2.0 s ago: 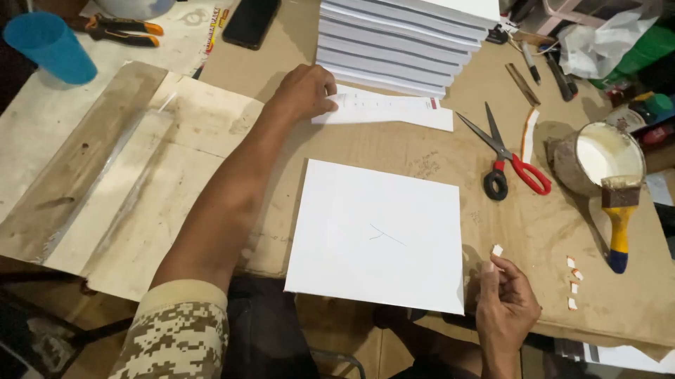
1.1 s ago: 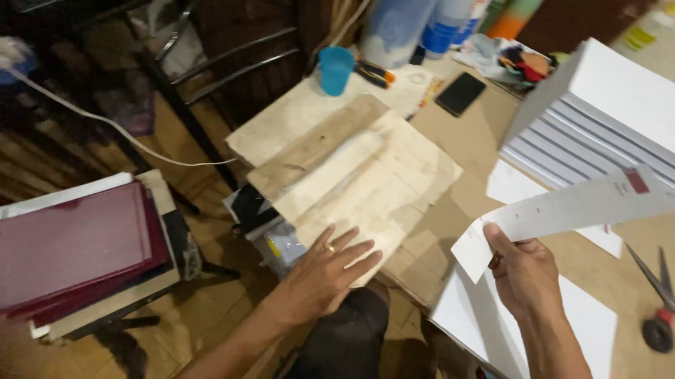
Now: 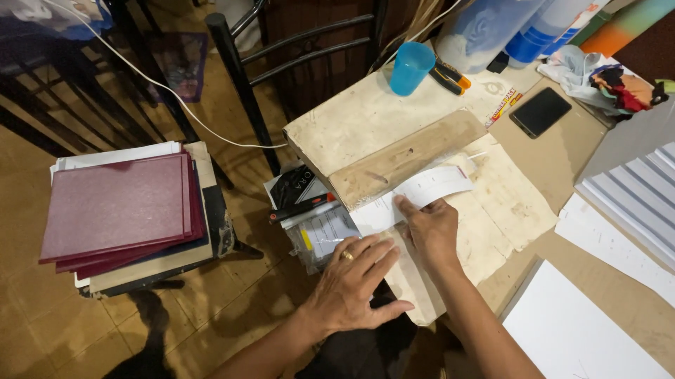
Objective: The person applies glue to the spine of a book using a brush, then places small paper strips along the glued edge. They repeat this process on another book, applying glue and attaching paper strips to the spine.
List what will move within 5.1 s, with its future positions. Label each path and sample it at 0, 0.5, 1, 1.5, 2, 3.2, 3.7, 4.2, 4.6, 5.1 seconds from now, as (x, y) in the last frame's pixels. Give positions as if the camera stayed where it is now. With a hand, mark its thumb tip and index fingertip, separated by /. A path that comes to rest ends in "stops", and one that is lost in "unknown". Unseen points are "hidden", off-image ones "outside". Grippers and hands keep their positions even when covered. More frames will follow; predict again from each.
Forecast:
white printed paper strip: (413, 193) (412, 191) (411, 194) (411, 193) (422, 188) hidden hidden (489, 205) (433, 198) (421, 196)
yellow and blue glue brush: hidden hidden hidden hidden hidden outside outside outside outside (537, 196)
left hand: (415, 307)/(397, 252) (408, 287)/(388, 224) (414, 285)/(396, 218) (418, 281)/(400, 213) (421, 268)/(402, 207) unknown
right hand: (397, 194)/(425, 211) (395, 196)/(431, 210) (462, 165)/(472, 167) (459, 158)/(471, 166) (516, 166)/(519, 172) outside outside outside outside (504, 199)/(505, 194)

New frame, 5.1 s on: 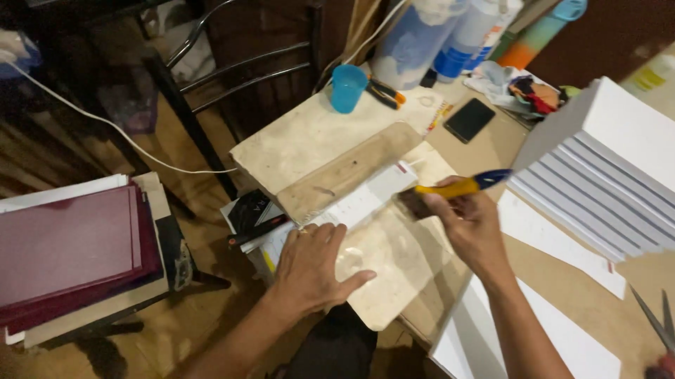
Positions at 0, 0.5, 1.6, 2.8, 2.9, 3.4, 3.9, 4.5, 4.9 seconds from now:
white printed paper strip: (361, 201) (353, 200) (338, 214) (355, 204) (342, 217) (341, 215) (341, 215) (367, 196) (354, 207)
yellow and blue glue brush: (454, 189) (410, 153) (364, 186) (317, 229) (379, 186) (372, 191) (353, 197) (343, 202) (364, 210)
left hand: (372, 275)/(344, 231) (367, 268)/(339, 237) (341, 185)/(349, 172) (363, 161)/(379, 189) (367, 172)/(379, 189) (368, 166)/(383, 187) (371, 168)/(385, 186) (384, 170)/(388, 165) (378, 180)/(382, 177)
right hand: (428, 196)/(430, 191) (394, 164)/(408, 162) (355, 197)/(365, 191) (309, 245)/(318, 239) (349, 204)/(362, 205) (341, 198)/(349, 208) (334, 213)/(343, 220) (332, 222)/(337, 217) (341, 229)/(342, 225)

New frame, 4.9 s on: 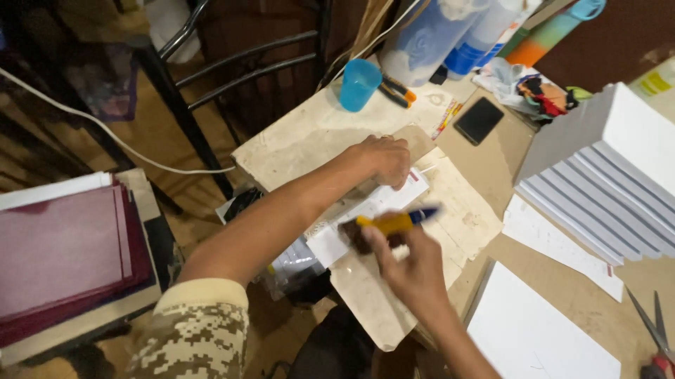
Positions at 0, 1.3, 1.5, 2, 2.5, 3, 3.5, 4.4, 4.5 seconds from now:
white printed paper strip: (366, 213) (371, 215) (384, 220) (433, 198) (504, 165) outside outside outside outside
yellow and blue glue brush: (387, 224) (539, 212) outside outside outside stops
left hand: (393, 186)/(395, 182) (310, 256)/(324, 243) (325, 256)/(334, 240) unknown
right hand: (362, 244)/(362, 239) (511, 211)/(514, 211) (644, 338)/(638, 328) outside outside outside outside outside outside

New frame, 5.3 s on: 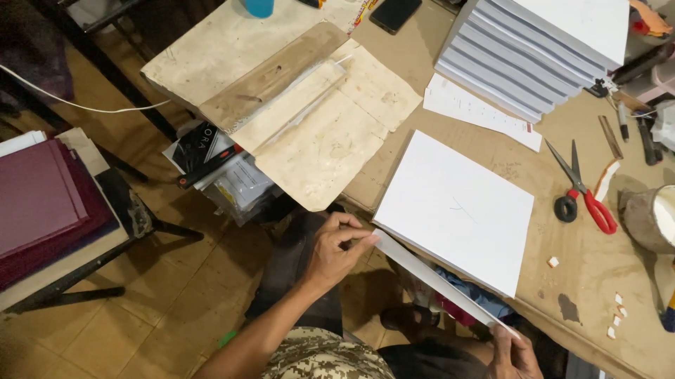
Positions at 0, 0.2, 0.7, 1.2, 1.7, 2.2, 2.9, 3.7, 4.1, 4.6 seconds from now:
white printed paper strip: (443, 284) (440, 278) (451, 290) (447, 284) (444, 271) (445, 267) (436, 268) (437, 261) (442, 262) (445, 258)
left hand: (375, 240)/(373, 234) (372, 233)/(368, 228) (384, 252)/(379, 247) (376, 244)/(368, 224) (375, 231)/(363, 219) (376, 228)/(362, 216) (374, 226)/(371, 213) (373, 228)/(380, 214) (377, 227)/(385, 214) (371, 227)/(396, 197)
right hand: (501, 323)/(495, 327) (500, 315)/(493, 320) (514, 326)/(503, 332) (509, 317)/(501, 321) (510, 305)/(499, 312) (507, 303)/(500, 306) (500, 313)/(495, 310) (501, 302)/(501, 299) (507, 306)/(515, 310) (399, 255)/(416, 226)

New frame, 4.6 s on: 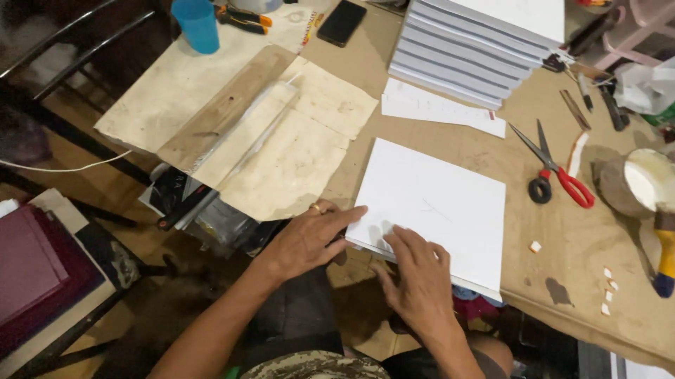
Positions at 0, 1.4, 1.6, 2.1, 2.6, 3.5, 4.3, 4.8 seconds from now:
white printed paper strip: (422, 265) (413, 260) (417, 261) (420, 264) (421, 265) (423, 262) (415, 264) (403, 257)
left hand: (345, 244)/(363, 211) (357, 241)/(360, 211) (355, 241)/(359, 216) (372, 252)/(362, 215) (347, 246)/(355, 216) (366, 256)/(375, 247) (359, 247)/(374, 236) (349, 245)/(361, 213)
right hand: (377, 268)/(388, 237) (381, 277)/(394, 243) (387, 260)/(387, 235) (480, 299)/(480, 271) (489, 301)/(494, 273) (488, 307)/(480, 294) (471, 293)/(467, 279) (403, 267)/(409, 255)

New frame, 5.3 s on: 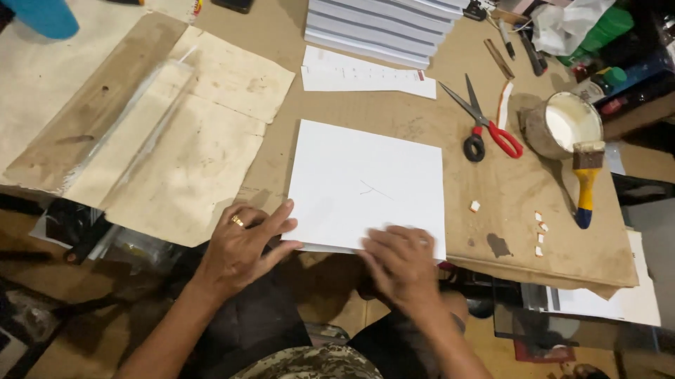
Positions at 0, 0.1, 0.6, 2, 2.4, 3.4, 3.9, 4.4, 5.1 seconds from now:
white printed paper strip: (353, 245) (360, 248) (363, 250) (386, 203) (370, 242) (365, 219) (365, 218) (366, 216) (386, 220)
white book block with pen mark: (367, 188) (367, 188) (366, 189) (603, 224) (393, 177) (370, 165) stops
left hand: (296, 243)/(289, 206) (295, 245)/(290, 209) (304, 267)/(295, 206) (503, 217)/outside (303, 185)/(269, 127) (291, 211)/(295, 174) (294, 207)/(286, 172) (350, 251)/(362, 237) (366, 265)/(380, 215)
right hand: (363, 253)/(364, 245) (402, 258)/(405, 248) (443, 234)/(443, 226) (502, 310)/(486, 261) (431, 171)/(469, 164) (437, 235)/(454, 212) (433, 226)/(448, 211) (438, 224)/(447, 214) (456, 227)/(457, 221)

